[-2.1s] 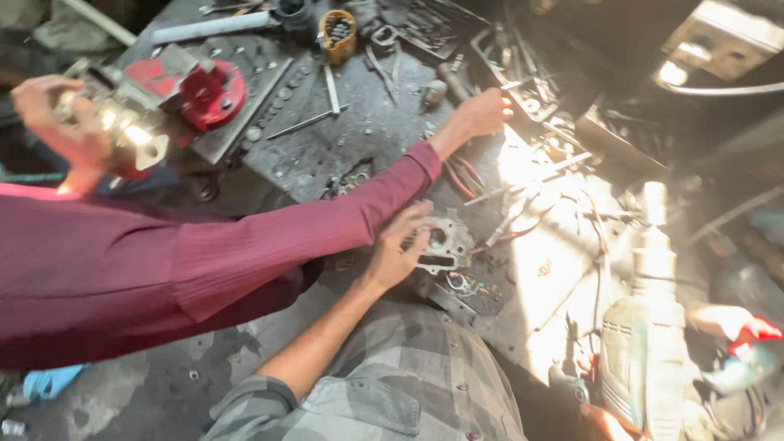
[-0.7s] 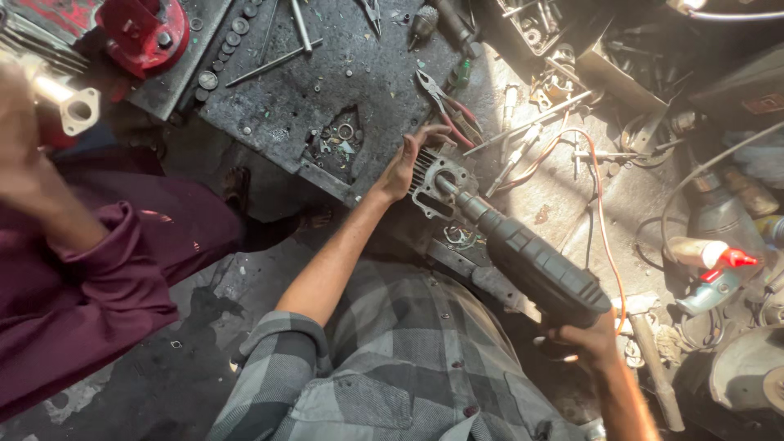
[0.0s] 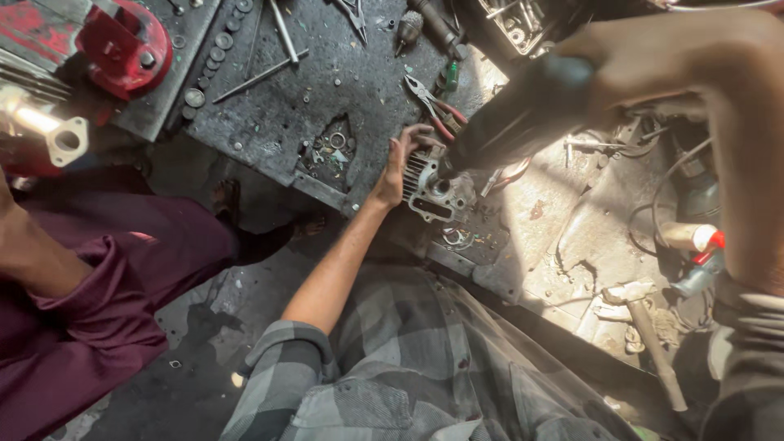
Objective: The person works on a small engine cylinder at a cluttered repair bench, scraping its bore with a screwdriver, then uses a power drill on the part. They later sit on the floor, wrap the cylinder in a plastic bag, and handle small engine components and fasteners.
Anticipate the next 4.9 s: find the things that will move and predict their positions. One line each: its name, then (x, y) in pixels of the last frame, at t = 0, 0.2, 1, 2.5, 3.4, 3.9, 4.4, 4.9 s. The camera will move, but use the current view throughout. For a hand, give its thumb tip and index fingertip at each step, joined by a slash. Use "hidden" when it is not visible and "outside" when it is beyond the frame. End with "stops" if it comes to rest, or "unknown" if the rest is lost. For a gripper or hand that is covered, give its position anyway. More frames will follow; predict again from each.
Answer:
grey finned engine cylinder head: (435, 187) (433, 191) (447, 193) (450, 193) stops
grey corded power drill: (521, 113) (472, 149) (533, 246) (570, 166) (496, 254) (560, 247) (516, 89) (463, 252)
left hand: (391, 142)/(429, 131) (386, 142)/(422, 125) (406, 163)/(420, 153) (412, 146)/(444, 156) (408, 143)/(445, 160) (417, 151)/(440, 161) stops
right hand: (557, 132)/(540, 98) (529, 162)/(493, 143) (589, 297)/(543, 216) (632, 201)/(610, 173) (554, 306)/(529, 226) (600, 302)/(577, 238) (573, 128)/(549, 103) (520, 299)/(503, 243)

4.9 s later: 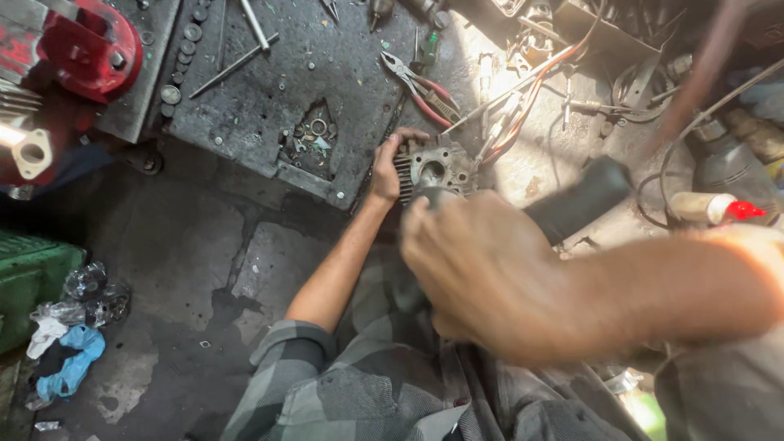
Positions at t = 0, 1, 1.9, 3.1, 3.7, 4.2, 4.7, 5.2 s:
grey corded power drill: (419, 245) (502, 276) (429, 71) (577, 297) (529, 274) (517, 272) (545, 157) (427, 192)
left hand: (394, 137)/(423, 141) (390, 148)/(413, 142) (391, 136)/(412, 137) (390, 140)/(377, 137) (352, 157)/(362, 156) (412, 115)/(434, 133) (413, 105)/(439, 120) (402, 107)/(438, 123)
right hand: (476, 292)/(462, 233) (531, 334)/(532, 248) (486, 83)/(480, 70) (593, 371)/(571, 333) (545, 345)/(534, 312) (528, 337)/(532, 294) (573, 220)/(544, 150) (477, 243)/(467, 198)

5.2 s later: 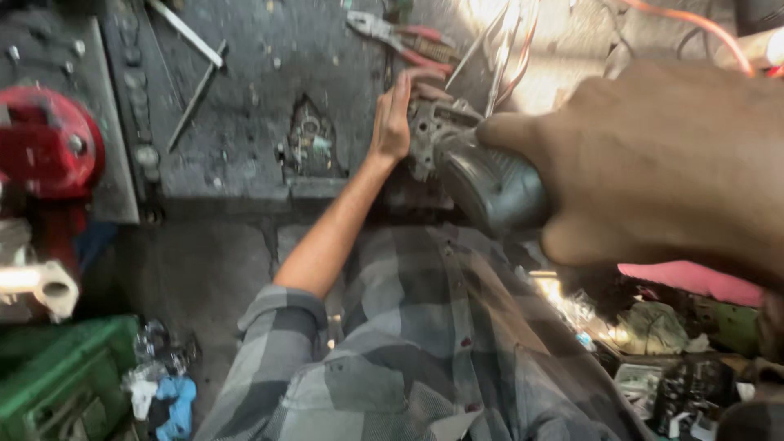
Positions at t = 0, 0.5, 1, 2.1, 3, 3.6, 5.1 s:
grey finned engine cylinder head: (439, 137) (448, 143) (451, 147) (451, 143) (454, 143) (452, 128) (449, 130)
grey corded power drill: (488, 181) (516, 262) (571, 253) (527, 252) (583, 210) (572, 183) (555, 250)
left hand: (398, 78)/(439, 78) (394, 82)/(436, 92) (399, 80)/(434, 91) (420, 104)/(428, 93) (438, 62)/(460, 96) (438, 66)/(457, 70) (391, 89)/(422, 91)
right hand: (578, 225)/(534, 170) (553, 333)/(541, 245) (577, 325)/(592, 261) (548, 317)/(568, 242) (614, 283)/(596, 186) (637, 228)/(545, 140) (557, 320)/(574, 251)

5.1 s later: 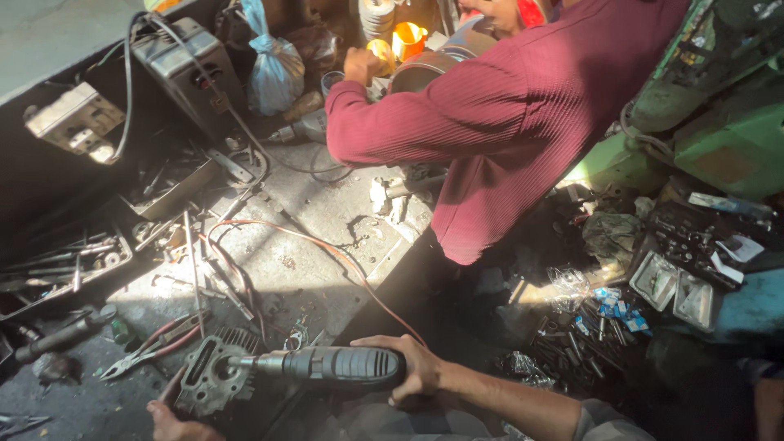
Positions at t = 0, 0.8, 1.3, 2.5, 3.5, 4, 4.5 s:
grey corded power drill: (337, 366) (317, 373) (318, 362) (225, 383) (152, 362) (288, 407) (358, 335)
left hand: (141, 406)/(184, 370) (134, 369)/(193, 347) (132, 378)/(189, 355) (141, 365)/(196, 350) (130, 364)/(178, 344) (128, 380)/(190, 351) (134, 377)/(191, 352)
right hand: (398, 404)/(355, 347) (366, 407)/(306, 356) (369, 389)/(324, 339) (242, 385)/(174, 389) (168, 345)/(153, 338) outside/(225, 421) (372, 386)/(331, 334)

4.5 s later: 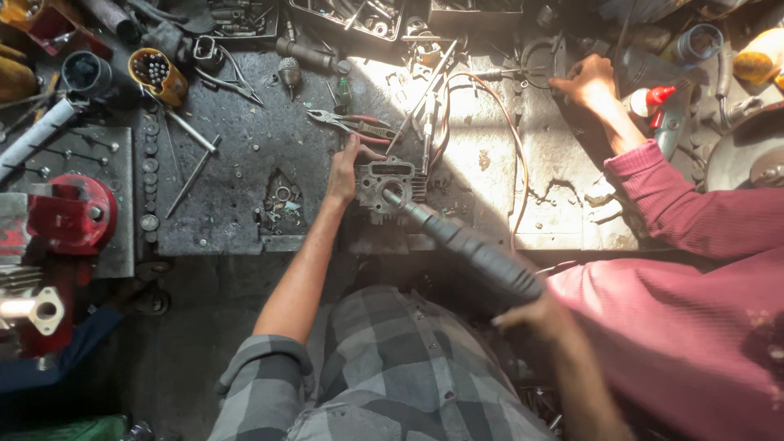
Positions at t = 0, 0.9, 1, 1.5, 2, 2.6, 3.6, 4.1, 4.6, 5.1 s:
grey finned engine cylinder head: (391, 189) (373, 178) (393, 189) (394, 196) (303, 175) (294, 185) (239, 184) (222, 189) stops
grey corded power drill: (488, 262) (379, 236) (394, 263) (507, 272) (488, 221) (484, 174) (478, 167) stops
white plastic bag of engine parts: hidden hidden hidden hidden hidden hidden outside outside outside (358, 98)
left hand: (349, 133)/(383, 153) (347, 126)/(388, 148) (352, 129)/(390, 155) (388, 169)/(385, 160) (317, 179)/(303, 168) (293, 194)/(272, 177) (245, 199)/(227, 176) outside outside (307, 151)/(322, 108)
right hand: (499, 315)/(496, 247) (436, 260)/(430, 221) (437, 312)/(409, 238) (519, 347)/(522, 274) (494, 286)/(514, 230) outside (503, 0)/outside outside outside (400, 140)/(419, 91)

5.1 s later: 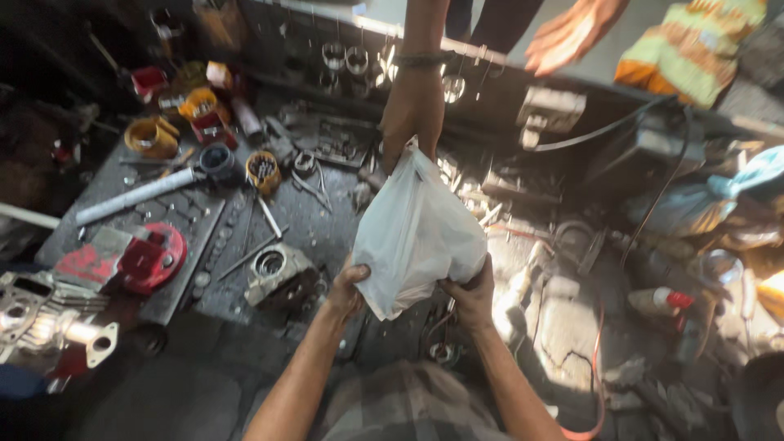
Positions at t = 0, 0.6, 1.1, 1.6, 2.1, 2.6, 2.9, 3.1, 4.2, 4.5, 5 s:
white plastic bag of engine parts: (416, 239) (407, 298) (383, 307) (381, 310) (413, 309) (395, 305) (388, 304) (387, 303) (391, 307) (388, 313) (385, 314)
left hand: (365, 271)/(385, 236) (372, 302)/(381, 274) (337, 309)/(343, 282) (353, 308)/(352, 290) (378, 333)/(354, 293) (350, 333)/(335, 296) (340, 338)/(332, 303) (347, 328)/(341, 303) (366, 349)/(370, 320) (361, 361)/(359, 339) (362, 368)/(365, 345)
right hand: (441, 279)/(466, 245) (427, 324)/(449, 289) (406, 343)/(437, 307) (384, 342)/(386, 309) (484, 325)/(468, 290) (450, 348)/(446, 278) (437, 346)/(436, 277) (437, 338)/(440, 268) (445, 315)/(435, 297) (440, 326)/(430, 310) (465, 352)/(446, 335)

